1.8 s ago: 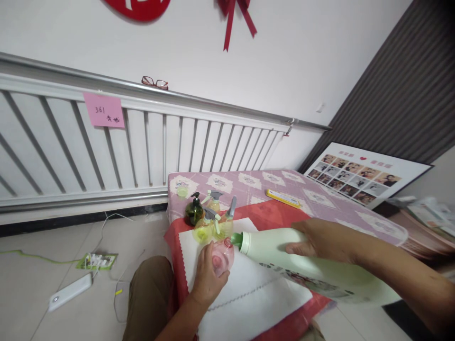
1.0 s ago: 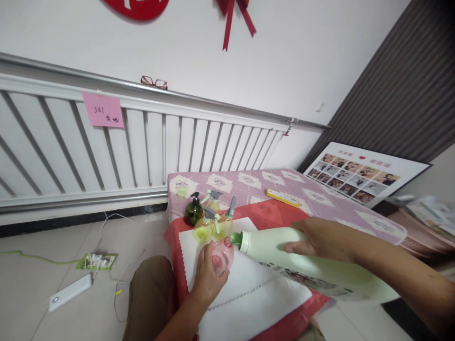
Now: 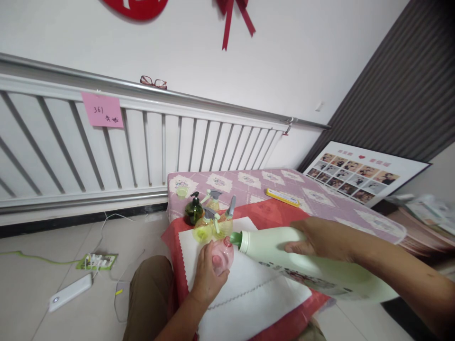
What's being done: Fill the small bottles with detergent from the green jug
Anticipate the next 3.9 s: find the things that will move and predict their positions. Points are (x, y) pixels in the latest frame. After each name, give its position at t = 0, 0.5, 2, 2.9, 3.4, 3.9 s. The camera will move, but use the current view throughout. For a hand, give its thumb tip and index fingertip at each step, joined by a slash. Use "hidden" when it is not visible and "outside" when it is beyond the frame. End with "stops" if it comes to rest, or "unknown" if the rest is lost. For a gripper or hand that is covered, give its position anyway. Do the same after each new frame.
pale green detergent jug: (317, 263) (317, 264) (318, 264) (317, 265) (323, 270) (289, 234)
right hand: (284, 245)/(298, 245) (286, 245)/(298, 245) (286, 245)/(298, 245) (285, 245)/(300, 245) (300, 249)/(299, 246) (297, 221)/(299, 227)

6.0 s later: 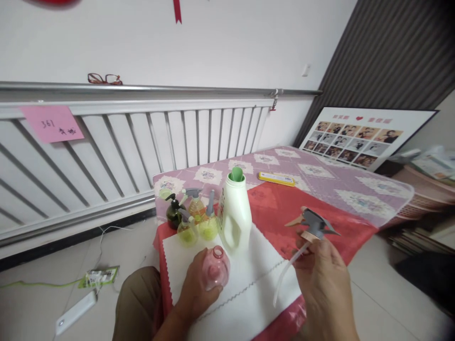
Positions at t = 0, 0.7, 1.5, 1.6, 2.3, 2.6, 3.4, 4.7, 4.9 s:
grey and pink spray head: (313, 225) (259, 217) (227, 239) (227, 239) (226, 240) (226, 240) (224, 248) stops
left hand: (215, 283)/(207, 250) (216, 287)/(206, 250) (217, 289)/(206, 250) (217, 288)/(206, 250) (218, 290)/(207, 251) (218, 290)/(207, 250) (216, 289)/(207, 252) (220, 264)/(216, 254) (217, 262)/(218, 254)
right hand: (311, 234)/(310, 236) (241, 230)/(248, 223) (218, 250)/(218, 241) (219, 250)/(218, 241) (220, 251)/(218, 239) (220, 254)/(217, 241) (219, 260)/(216, 249) (213, 260)/(223, 258) (214, 261)/(223, 256)

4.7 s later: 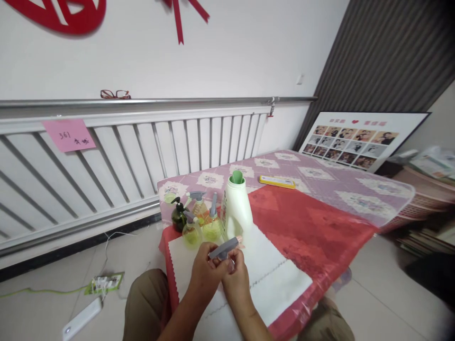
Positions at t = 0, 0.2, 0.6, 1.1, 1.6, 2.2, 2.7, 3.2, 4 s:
left hand: (224, 261)/(220, 253) (222, 260)/(222, 252) (220, 263)/(226, 255) (226, 262)/(221, 250) (223, 262)/(220, 252) (219, 267)/(220, 252) (216, 274)/(211, 254) (199, 258)/(201, 274) (190, 233)/(199, 242)
right hand: (217, 258)/(227, 256) (218, 259)/(226, 255) (224, 260)/(221, 244) (221, 260)/(220, 248) (218, 261)/(223, 247) (215, 266)/(221, 250) (216, 272)/(224, 250) (250, 272)/(249, 294) (244, 264)/(248, 286)

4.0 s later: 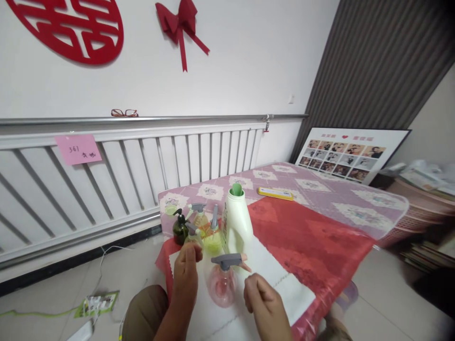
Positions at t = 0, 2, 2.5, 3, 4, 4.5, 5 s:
small pink bottle: (223, 285) (288, 249) (281, 235) (276, 224) stops
grey and pink spray head: (229, 260) (314, 236) (296, 219) (283, 206) stops
small yellow-green bottle: (213, 243) (213, 243) (213, 243) (213, 243) (213, 245) (217, 294) (217, 299)
grey and pale green spray head: (215, 218) (215, 218) (215, 218) (215, 218) (217, 220) (222, 261) (220, 267)
right hand: (245, 275)/(249, 300) (287, 252)/(293, 237) unknown

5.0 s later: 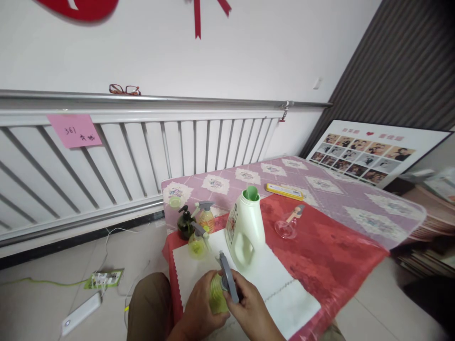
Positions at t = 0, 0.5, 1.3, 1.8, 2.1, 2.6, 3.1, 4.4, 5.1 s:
grey and pale green spray head: (228, 278) (227, 275) (225, 275) (226, 275) (226, 275) (225, 277) (225, 280) (268, 254) hidden
left hand: (223, 311)/(217, 272) (222, 311)/(216, 271) (221, 311)/(218, 276) (221, 310)/(218, 277) (221, 310)/(217, 277) (222, 311)/(223, 281) (222, 312)/(221, 275) (217, 311)/(211, 272) (219, 311)/(212, 271)
right hand: (225, 291)/(219, 272) (225, 287)/(223, 272) (229, 293)/(227, 260) (225, 285)/(220, 268) (226, 286)/(220, 267) (227, 296)/(221, 263) (224, 284)/(219, 273) (272, 257)/(271, 256) (251, 245)/(253, 240)

